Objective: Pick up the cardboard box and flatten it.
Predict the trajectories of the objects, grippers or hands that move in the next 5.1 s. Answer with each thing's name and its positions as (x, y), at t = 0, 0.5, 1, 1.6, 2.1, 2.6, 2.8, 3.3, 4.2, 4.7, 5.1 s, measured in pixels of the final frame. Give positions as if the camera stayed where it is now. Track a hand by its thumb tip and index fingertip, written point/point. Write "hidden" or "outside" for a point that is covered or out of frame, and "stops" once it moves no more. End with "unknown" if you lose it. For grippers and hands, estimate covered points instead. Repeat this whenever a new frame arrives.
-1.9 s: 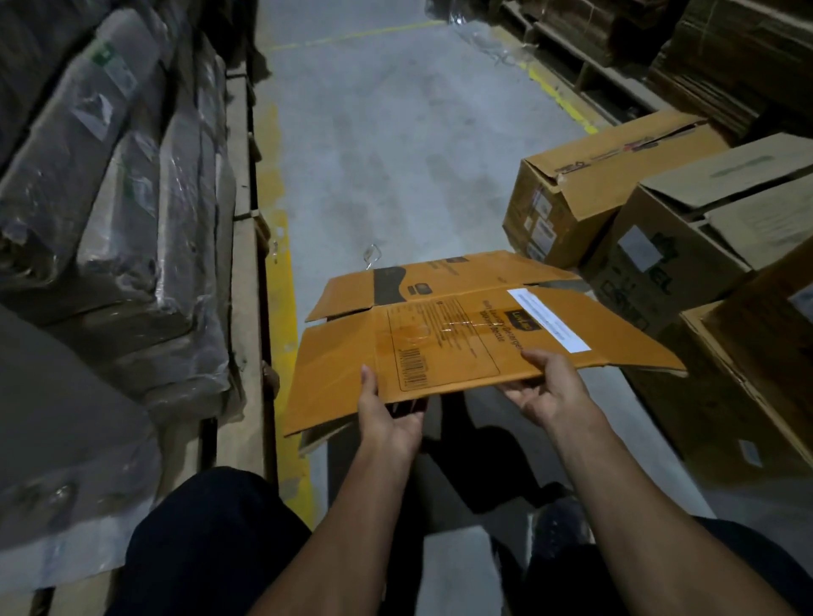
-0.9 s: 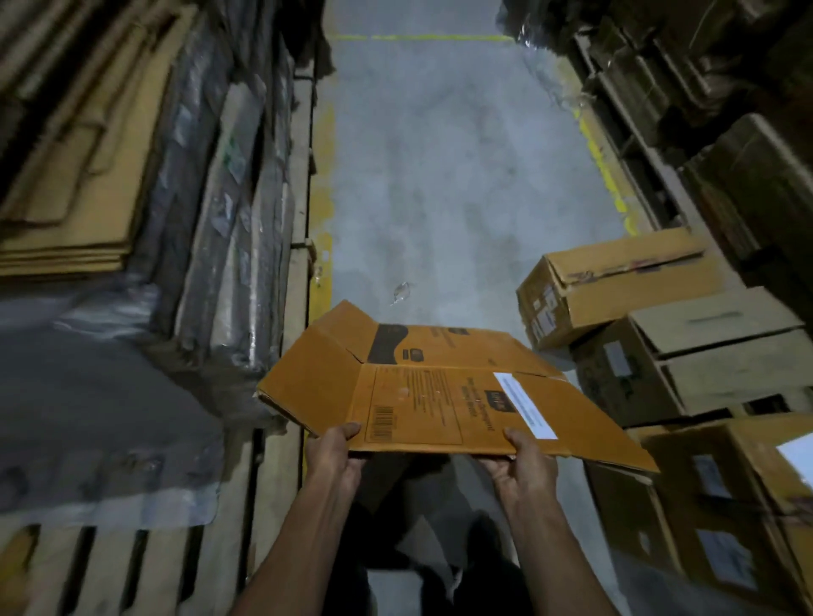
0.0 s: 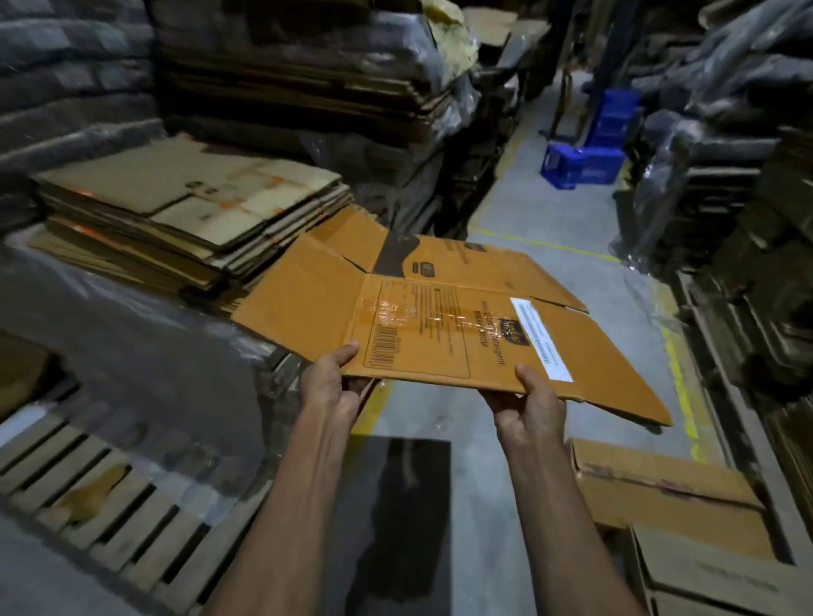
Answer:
flattened orange printed cardboard box: (438, 315) (325, 198) (244, 136) (240, 107) (238, 159) (238, 166) (238, 166) (238, 166) hidden hidden hidden
left hand: (363, 350)/(359, 348) (264, 254)/(261, 248) (202, 184)/(199, 182) (217, 148)/(207, 145) (248, 209)/(251, 212) (290, 211)/(294, 215) (311, 225)/(311, 231) (387, 269)/(387, 266) (754, 528)/(753, 509) outside outside
right hand: (509, 366)/(527, 354) (414, 253)/(432, 246) (322, 179)/(333, 172) (295, 128)/(300, 126) (299, 191)/(301, 191) (312, 191)/(312, 197) (334, 209)/(341, 214) (422, 280)/(447, 288) outside outside outside

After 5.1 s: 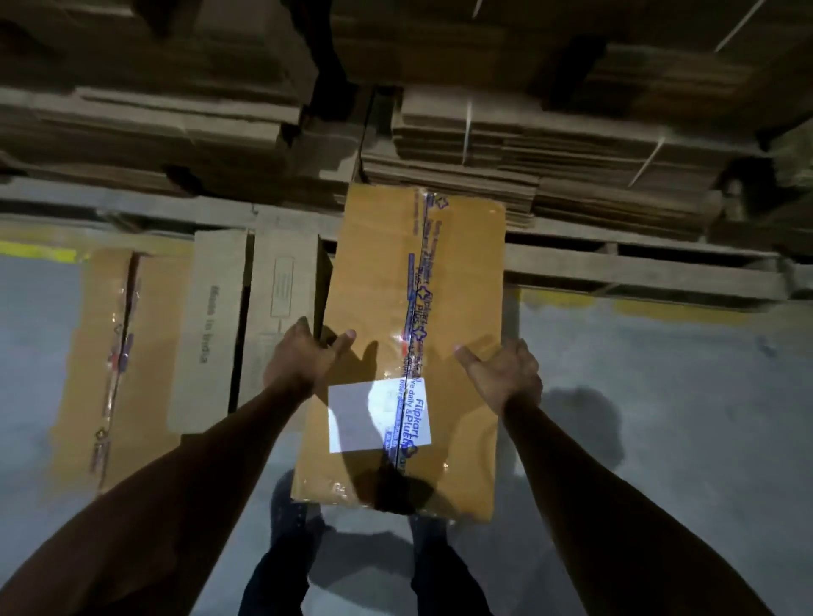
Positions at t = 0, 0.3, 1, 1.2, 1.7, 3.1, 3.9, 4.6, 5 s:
brown cardboard box with blue Flipkart tape and white label: (406, 349) (409, 348) (402, 413) (362, 518) outside outside outside outside outside
left hand: (359, 323)/(308, 321) (374, 337)/(346, 346) (331, 427)/(300, 464) outside outside outside outside outside outside
right hand: (458, 340)/(512, 335) (451, 345)/(489, 344) (449, 422)/(497, 396) (420, 579)/(480, 499) outside outside outside outside outside

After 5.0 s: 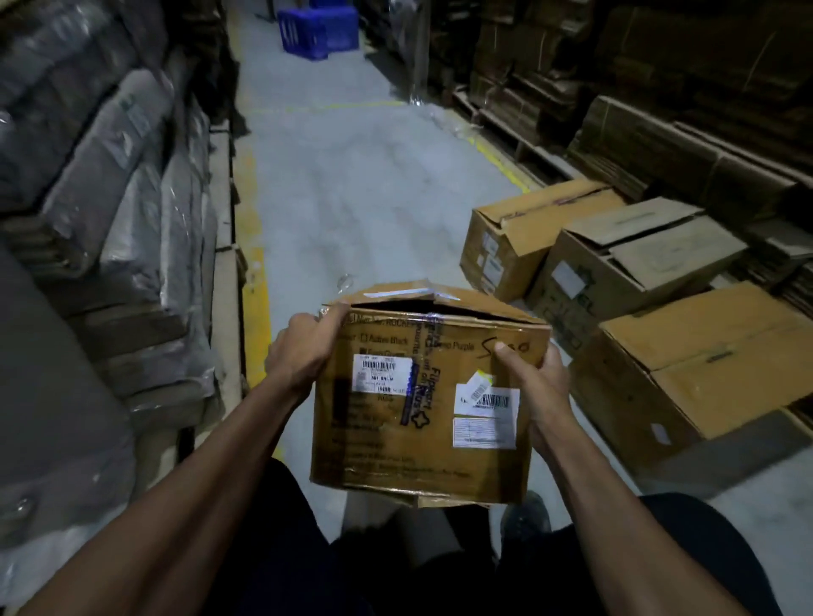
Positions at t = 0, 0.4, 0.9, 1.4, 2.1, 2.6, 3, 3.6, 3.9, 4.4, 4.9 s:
brown cardboard box with blue Flipkart tape and white label: (429, 394) (429, 341) (444, 302) (441, 290) (441, 390) (433, 368) (443, 361) (419, 371) (414, 385) (416, 371) (414, 366)
left hand: (344, 297)/(334, 334) (374, 313)/(344, 263) (384, 384)/(348, 294) (384, 367)/(347, 276) (391, 257)/(357, 225) (391, 333)/(349, 326) (398, 392)/(360, 389) (375, 380)/(342, 385) (378, 412)/(347, 413) (426, 407)/(425, 386) (383, 386)/(358, 376)
right hand: (494, 340)/(518, 338) (495, 307)/(544, 290) (496, 290)/(546, 276) (474, 393)/(529, 308) (527, 273)/(557, 244) (496, 324)/(536, 312) (481, 384)/(527, 371) (463, 374)/(489, 357) (458, 409)/(489, 385) (458, 401)/(481, 379) (458, 401)/(480, 381)

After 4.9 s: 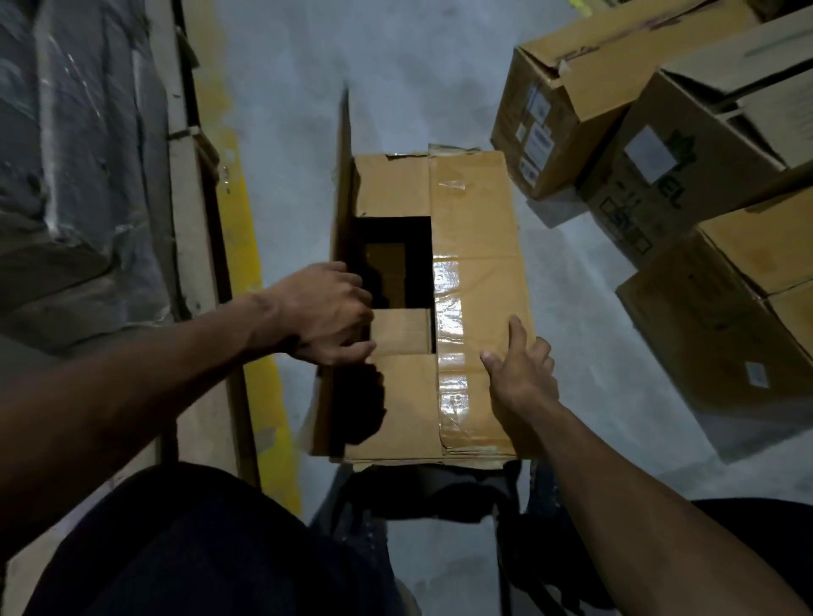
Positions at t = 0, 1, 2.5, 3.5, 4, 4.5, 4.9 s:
brown cardboard box with blue Flipkart tape and white label: (426, 305) (420, 281) (426, 285) (421, 264) (427, 291) (418, 294) (408, 346)
left hand: (378, 347)/(345, 328) (334, 320)/(329, 334) (334, 330)/(327, 339) (415, 277)/(391, 306) (440, 426)/(422, 409) (410, 443)/(410, 436) (428, 517)/(408, 483)
right hand: (487, 346)/(518, 315) (473, 319)/(504, 290) (505, 309)/(525, 314) (518, 288)/(523, 306) (520, 322)/(528, 322) (513, 355)/(519, 354) (514, 401)/(523, 403)

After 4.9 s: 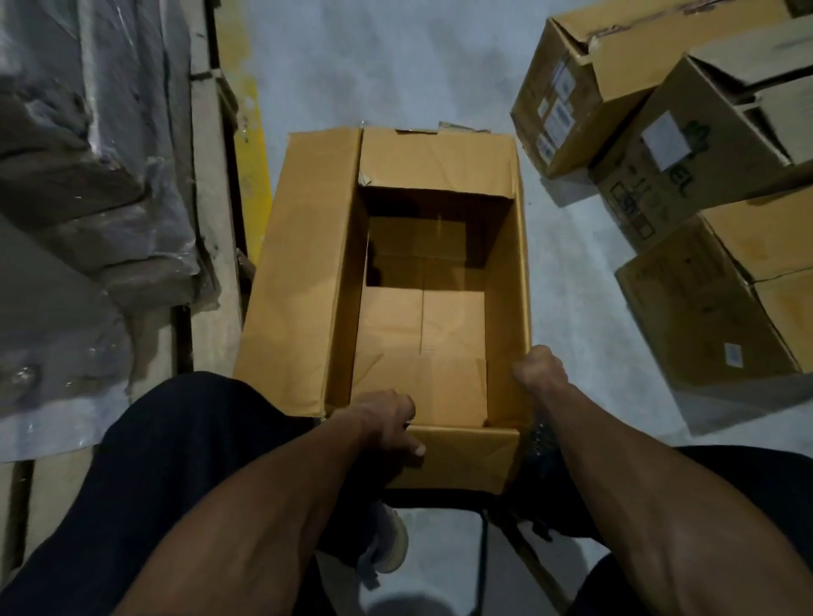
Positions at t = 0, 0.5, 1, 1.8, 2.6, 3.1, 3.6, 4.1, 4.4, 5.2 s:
brown cardboard box with blue Flipkart tape and white label: (419, 298) (427, 303) (443, 317) (441, 306) (442, 296) (443, 299) (447, 305) (446, 308) (450, 278) (510, 222)
left hand: (426, 448)/(409, 421) (356, 266)/(317, 235) (365, 270)/(356, 258) (445, 181)/(438, 183) (466, 167)/(455, 151) (463, 175)/(456, 146) (366, 287)/(336, 264) (361, 301)/(353, 303) (361, 258)/(348, 271) (432, 226)/(422, 159)
right hand: (512, 357)/(520, 360) (507, 282)/(529, 272) (525, 294)/(534, 281) (525, 295)/(537, 282) (522, 291)/(535, 275) (522, 294)/(535, 277) (526, 296)/(537, 283) (523, 340)/(533, 329) (542, 301)/(548, 295) (647, 262)/(638, 247)

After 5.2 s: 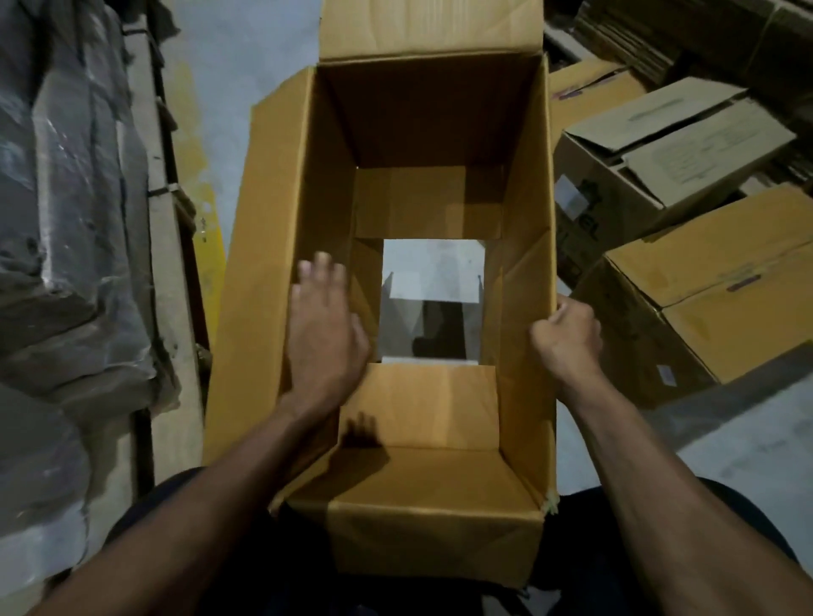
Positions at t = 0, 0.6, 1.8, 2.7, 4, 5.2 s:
brown cardboard box with blue Flipkart tape and white label: (419, 298) (399, 296) (422, 295) (522, 281) (380, 211) (397, 272)
left hand: (353, 311)/(335, 257) (464, 424)/(435, 446) (306, 310)/(284, 283) (449, 365)/(408, 301) (332, 163)/(324, 211) (321, 346)/(331, 355)
right hand: (538, 316)/(530, 304) (524, 300)/(517, 279) (546, 315)/(543, 291) (580, 274)/(583, 269) (484, 291)/(501, 302) (475, 302)/(474, 295)

